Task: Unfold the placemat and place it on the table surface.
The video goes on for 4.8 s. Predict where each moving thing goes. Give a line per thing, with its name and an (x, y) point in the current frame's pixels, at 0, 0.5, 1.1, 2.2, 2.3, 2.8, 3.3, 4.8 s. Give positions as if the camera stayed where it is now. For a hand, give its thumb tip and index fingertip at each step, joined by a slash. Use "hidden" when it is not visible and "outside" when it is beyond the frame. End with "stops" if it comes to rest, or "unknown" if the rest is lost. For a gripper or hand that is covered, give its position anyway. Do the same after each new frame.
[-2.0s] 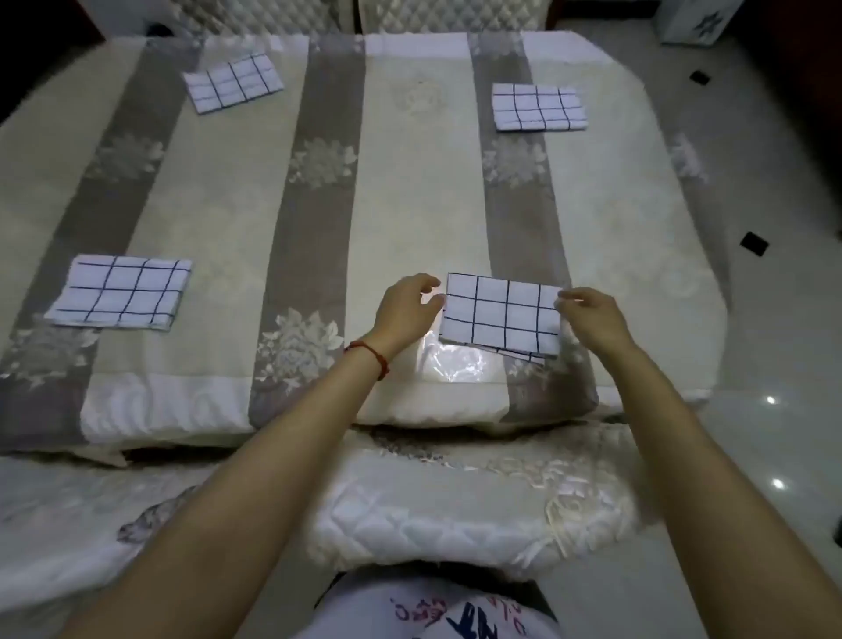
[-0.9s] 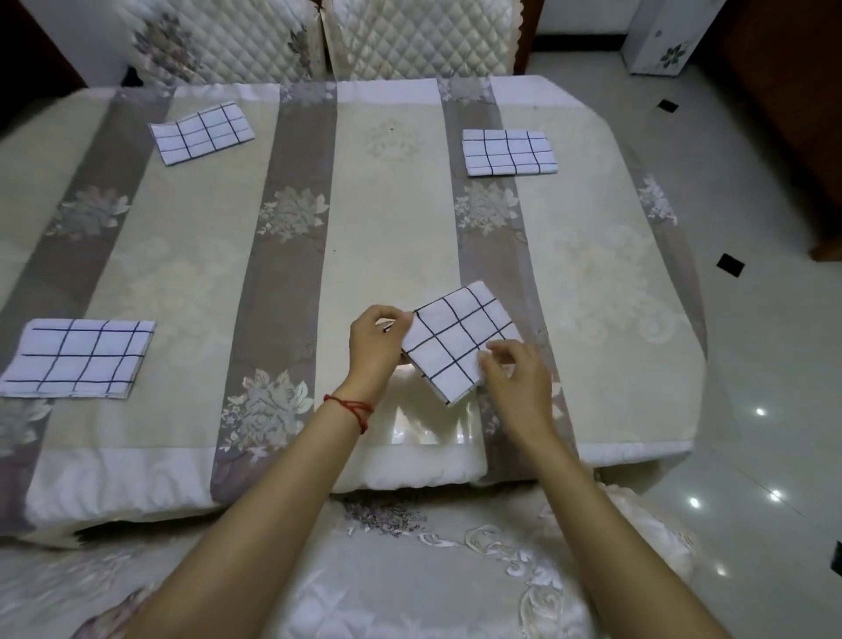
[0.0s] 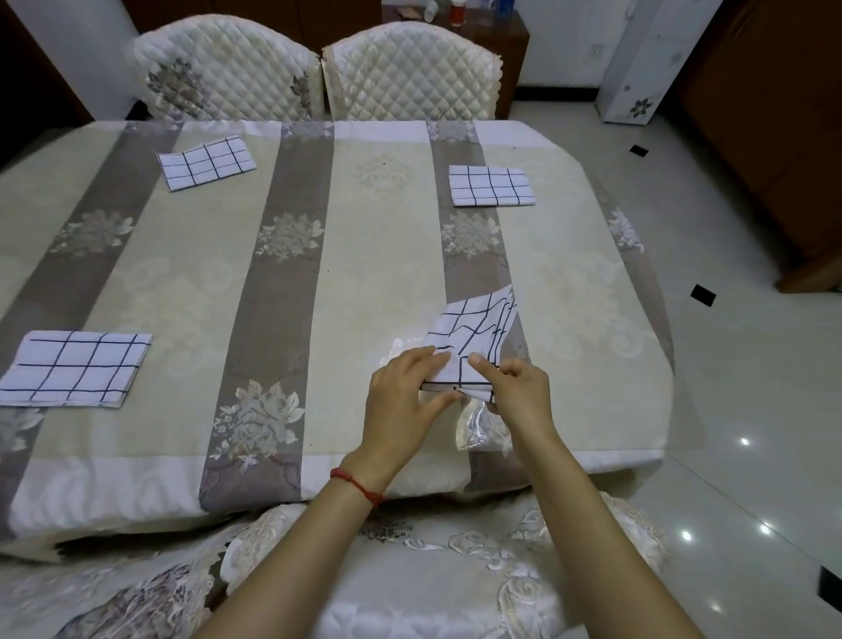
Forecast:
white placemat with black grid: (468, 343) (448, 372) (403, 320) (442, 374) (437, 353) (413, 345) (444, 326) (439, 250)
left hand: (463, 387)/(448, 353) (405, 361)/(413, 373) (352, 319)/(363, 311) (405, 325)/(415, 323) (369, 315)/(381, 319) (469, 307)/(462, 265) (408, 225)/(405, 237) (324, 130)/(331, 146)
right hand: (468, 353)/(485, 375) (484, 355)/(499, 381) (466, 370)/(484, 364) (450, 326)/(453, 336) (478, 317)/(481, 329) (464, 300)/(477, 305) (506, 307)/(512, 327) (581, 138)/(583, 141)

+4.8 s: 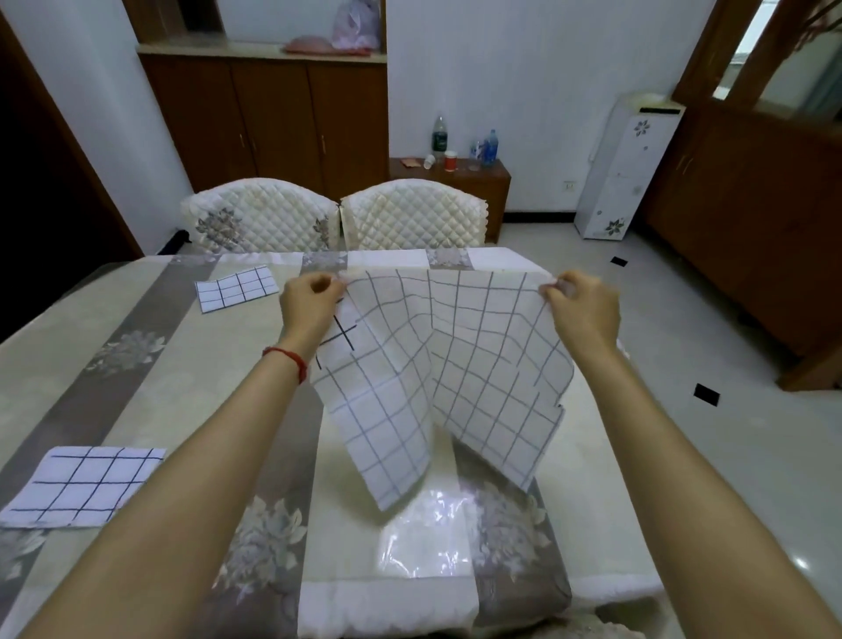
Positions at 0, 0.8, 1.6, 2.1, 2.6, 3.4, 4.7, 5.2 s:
white placemat with black grid: (437, 369) (428, 407) (429, 438) (435, 448) stops
left hand: (343, 276)/(347, 287) (355, 463)/(353, 472) (342, 469)/(325, 445) (348, 479)/(321, 458) (414, 426)/(401, 405) (433, 431)/(418, 403) (432, 399)/(430, 376) (427, 448)/(415, 423)
right hand: (548, 279)/(550, 280) (563, 462)/(553, 458) (517, 459)/(529, 433) (526, 490)/(541, 458) (457, 425)/(467, 404) (439, 424)/(443, 401) (475, 429)/(484, 404) (475, 429)/(484, 404)

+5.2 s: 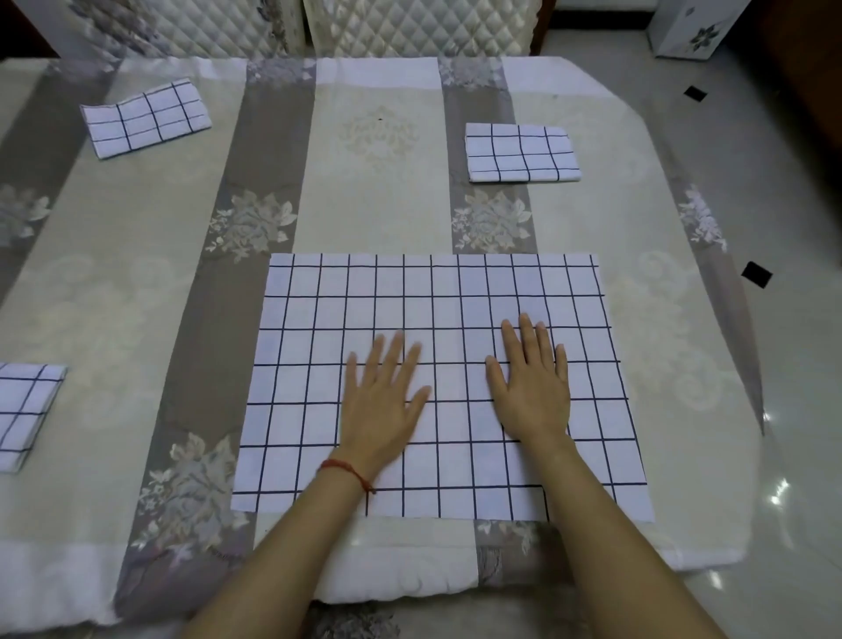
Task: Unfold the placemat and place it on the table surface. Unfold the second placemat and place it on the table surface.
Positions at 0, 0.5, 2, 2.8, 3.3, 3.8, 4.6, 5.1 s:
white placemat with black grid: (22, 412) (22, 412) (40, 426) outside outside outside outside outside
left hand: (424, 382)/(410, 341) (376, 402)/(353, 361) outside outside outside outside outside outside
right hand: (494, 357)/(509, 318) (437, 379)/(440, 342) (16, 434)/(47, 395) outside outside outside outside outside

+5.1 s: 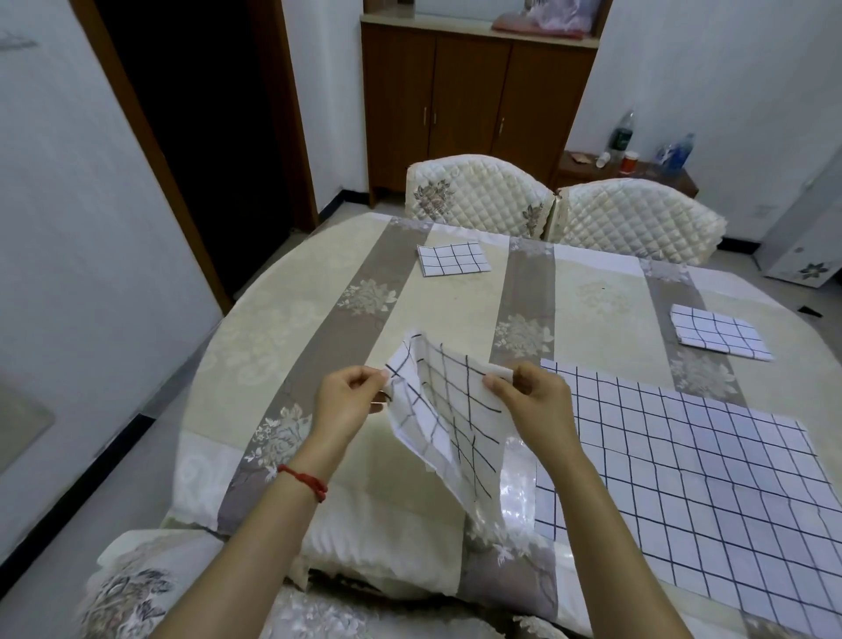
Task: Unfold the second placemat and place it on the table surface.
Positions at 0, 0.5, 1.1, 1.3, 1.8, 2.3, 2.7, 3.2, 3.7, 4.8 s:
white placemat with black grid: (454, 422) (444, 448) (419, 408) (438, 419) (447, 450) (444, 401) (423, 341) (416, 267) (409, 355) (402, 390)
left hand: (385, 372)/(391, 382) (464, 369)/(465, 360) (390, 303)/(382, 295) (417, 332)/(407, 338) (444, 379)/(449, 395) (386, 338)/(386, 355) (339, 256)/(342, 266) (303, 219)/(303, 223) (286, 387)/(296, 385) (268, 393)/(259, 396)
right hand: (485, 376)/(511, 401) (454, 367)/(455, 371) (494, 382)/(511, 404) (478, 370)/(492, 390) (435, 398)/(472, 397) (476, 345)/(479, 352) (522, 259)/(517, 270) (549, 247)/(549, 248) (507, 430)/(499, 419) (532, 437)/(519, 457)

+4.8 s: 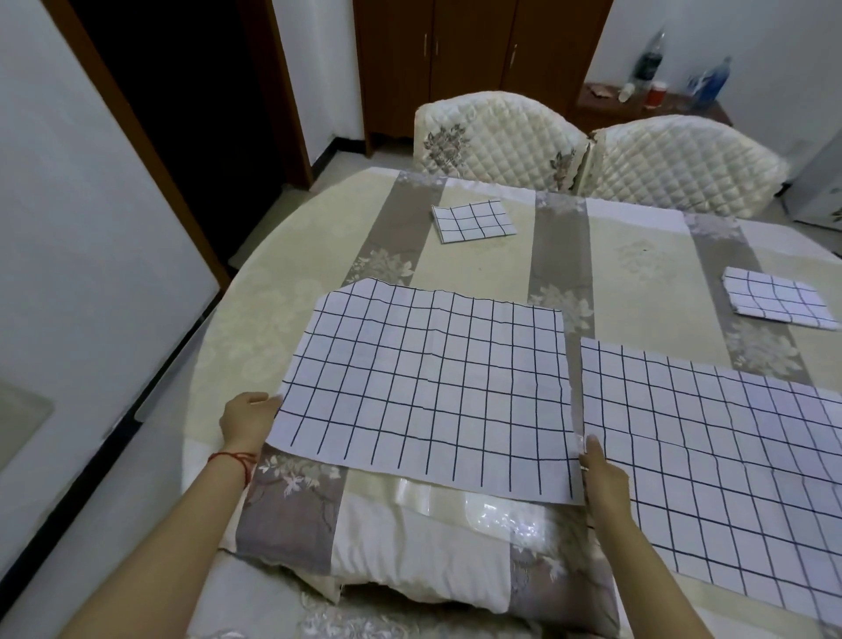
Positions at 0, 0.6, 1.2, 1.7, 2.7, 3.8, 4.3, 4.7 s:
white placemat with black grid: (432, 386) (419, 405) (413, 411) (420, 400) (424, 411) stops
left hand: (278, 394)/(268, 396) (263, 424)/(263, 415) (255, 417)/(247, 424) (273, 389)/(271, 390) (288, 358)/(263, 372) (432, 380)/(443, 354) (440, 378)/(450, 354) (435, 379)/(440, 361)
right hand: (583, 437)/(566, 458) (550, 495)/(559, 507) (537, 506)/(543, 518) (552, 493)/(553, 501) (415, 415)/(437, 386) (418, 414)/(439, 388) (418, 413)/(439, 388) (442, 376)/(453, 357)

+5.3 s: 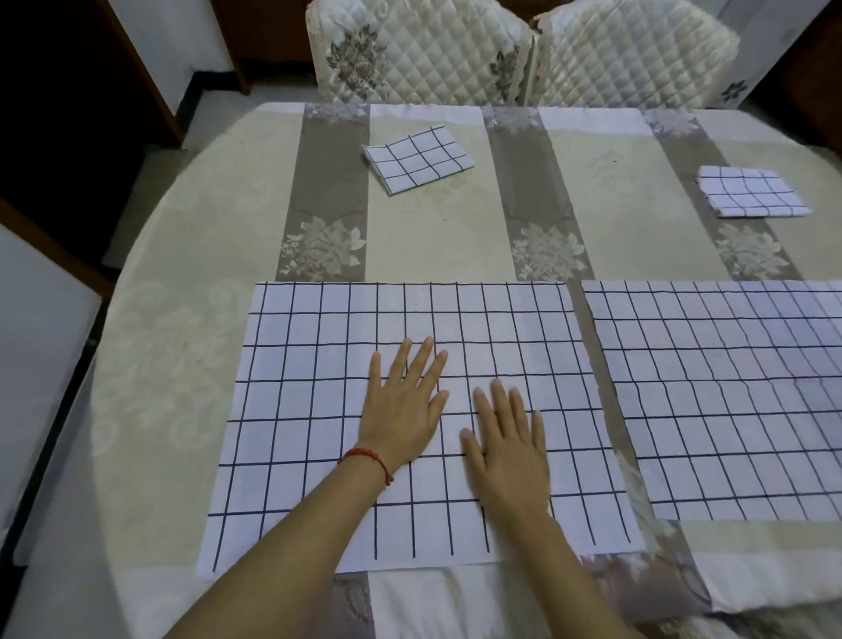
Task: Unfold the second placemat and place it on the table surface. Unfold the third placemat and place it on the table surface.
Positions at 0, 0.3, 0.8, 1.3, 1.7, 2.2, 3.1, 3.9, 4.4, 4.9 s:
left hand: (440, 390)/(434, 355) (371, 362)/(353, 326) (343, 467)/(325, 422) (85, 581)/(85, 538) outside outside outside (64, 114)/(54, 112) (178, 64)/(168, 65) (244, 40)/(247, 47)
right hand: (468, 427)/(481, 385) (487, 432)/(508, 390) (491, 440)/(510, 391) (346, 478)/(346, 433) outside outside (8, 311)/(30, 316) (141, 130)/(156, 140) (208, 79)/(213, 77) (224, 122)/(235, 121)

